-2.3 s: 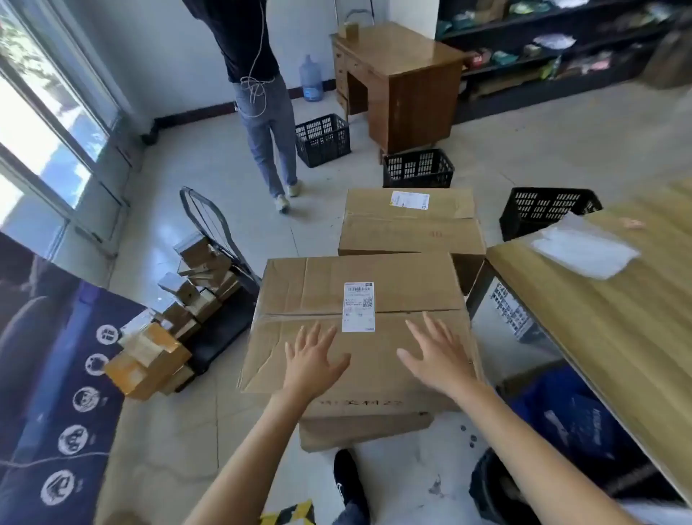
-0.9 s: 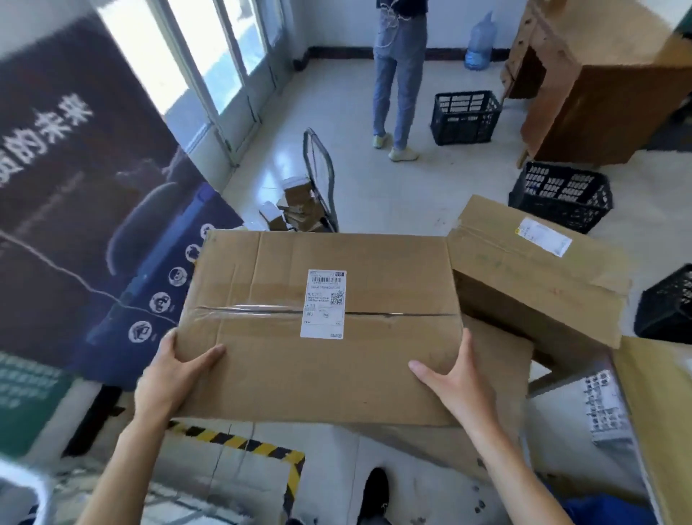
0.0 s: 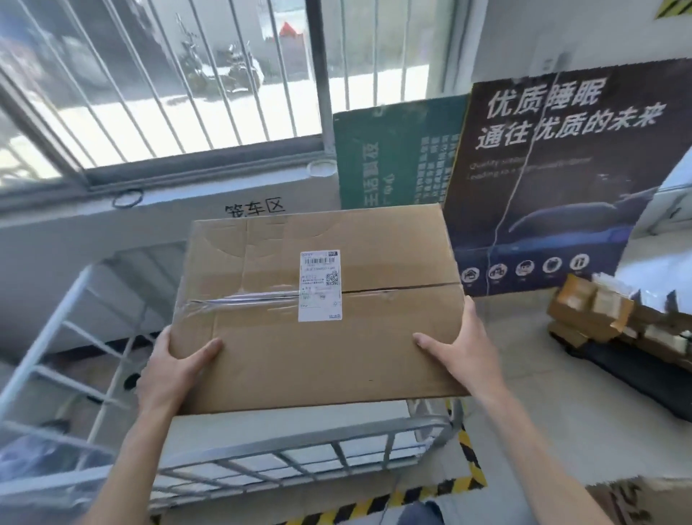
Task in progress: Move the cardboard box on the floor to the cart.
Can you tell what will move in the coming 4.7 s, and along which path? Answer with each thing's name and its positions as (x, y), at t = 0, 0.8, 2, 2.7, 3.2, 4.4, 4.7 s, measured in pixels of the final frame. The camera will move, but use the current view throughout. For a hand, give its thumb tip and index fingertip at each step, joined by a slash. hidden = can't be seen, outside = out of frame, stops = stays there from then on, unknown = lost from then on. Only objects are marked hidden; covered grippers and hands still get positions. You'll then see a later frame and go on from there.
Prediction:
brown cardboard box with white label: (319, 306) (311, 329) (334, 343) (337, 318) stops
left hand: (217, 339)/(184, 327) (259, 356)/(237, 349) (317, 377)/(308, 361) (326, 347)/(320, 336) (330, 314)/(327, 298) outside outside
right hand: (413, 335)/(464, 296) (357, 336)/(389, 319) (363, 371)/(368, 348) (364, 342)/(368, 325) (340, 322)/(350, 304) outside outside

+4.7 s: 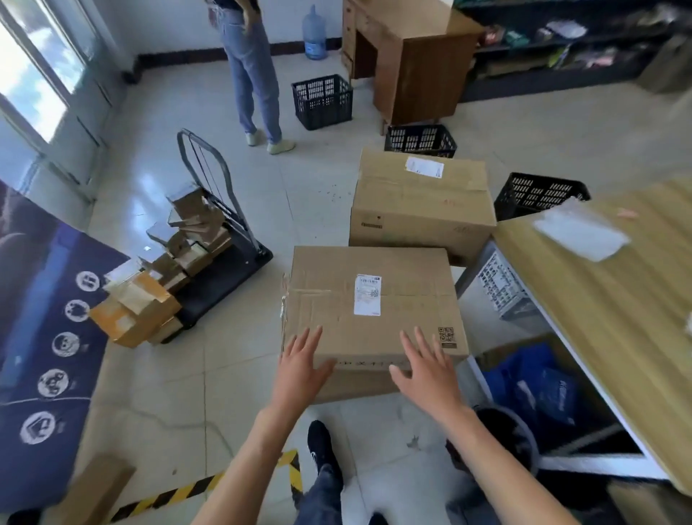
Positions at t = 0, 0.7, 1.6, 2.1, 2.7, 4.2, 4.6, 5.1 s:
cardboard box with red-stamped label and QR code: (373, 303) (371, 294) (277, 310) outside hidden outside outside outside
left hand: (334, 356)/(317, 322) (319, 335)/(289, 311) (212, 395)/(166, 400) unknown
right hand: (392, 362)/(405, 328) (425, 322)/(448, 305) (364, 296)/(376, 291) outside outside outside outside outside

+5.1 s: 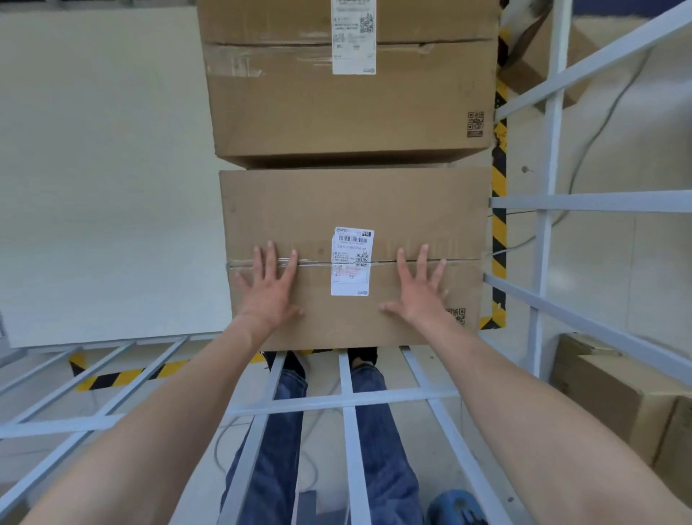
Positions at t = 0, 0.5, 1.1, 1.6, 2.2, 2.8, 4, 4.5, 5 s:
cardboard box with red-stamped label and QR code: (355, 258) (354, 246) (367, 213) stops
heavily taped SF cardboard box: (643, 406) (643, 406) (643, 406) (643, 406) (643, 406) (643, 406) (625, 428) (615, 432) (663, 433)
left hand: (304, 307)/(291, 250) (303, 279)/(292, 232) (426, 342)/(389, 226) unknown
right hand: (380, 307)/(401, 250) (413, 280)/(412, 233) (487, 365)/(518, 239) unknown

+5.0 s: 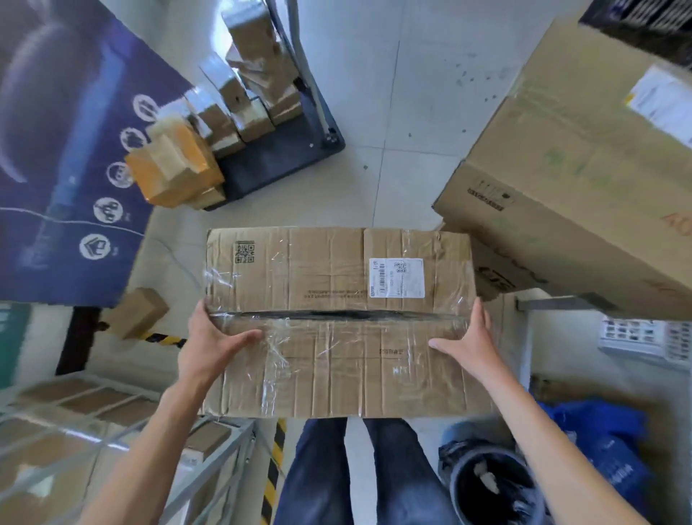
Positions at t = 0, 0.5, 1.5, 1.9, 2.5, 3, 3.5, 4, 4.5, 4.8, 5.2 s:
heavily taped SF cardboard box: (344, 319) (187, 345) outside outside outside outside outside outside outside outside outside
left hand: (267, 334)/(216, 303) outside unknown
right hand: (427, 341)/(479, 296) (246, 363)/(296, 242) outside outside outside outside outside outside outside outside outside

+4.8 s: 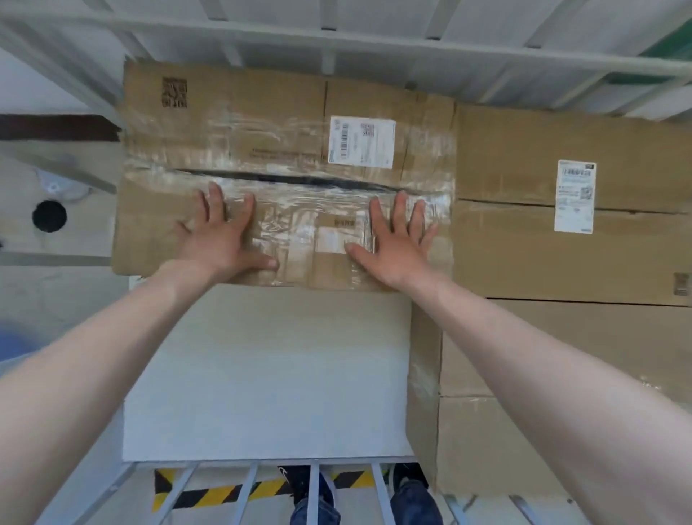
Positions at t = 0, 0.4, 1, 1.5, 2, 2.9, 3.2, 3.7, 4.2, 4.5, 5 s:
heavily taped SF cardboard box: (287, 182) (285, 180) (305, 208) stops
left hand: (277, 264)/(248, 195) (276, 261)/(251, 196) (516, 440)/(488, 289) unknown
right hand: (347, 245)/(373, 201) (364, 253)/(378, 200) (626, 468)/(661, 329) unknown

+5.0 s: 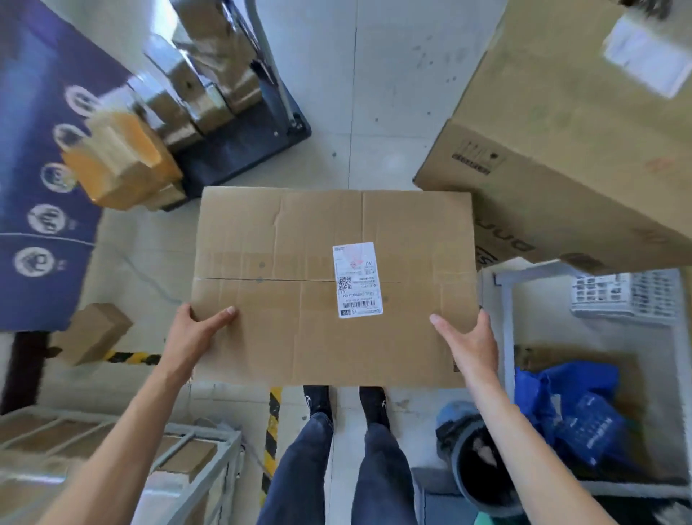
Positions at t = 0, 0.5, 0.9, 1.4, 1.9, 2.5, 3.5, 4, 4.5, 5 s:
plain cardboard box with upside-down label: (337, 285) (87, 393) hidden hidden hidden outside outside outside outside outside
left hand: (236, 309)/(214, 305) outside unknown
right hand: (431, 314)/(481, 306) (287, 364)/(342, 277) unknown

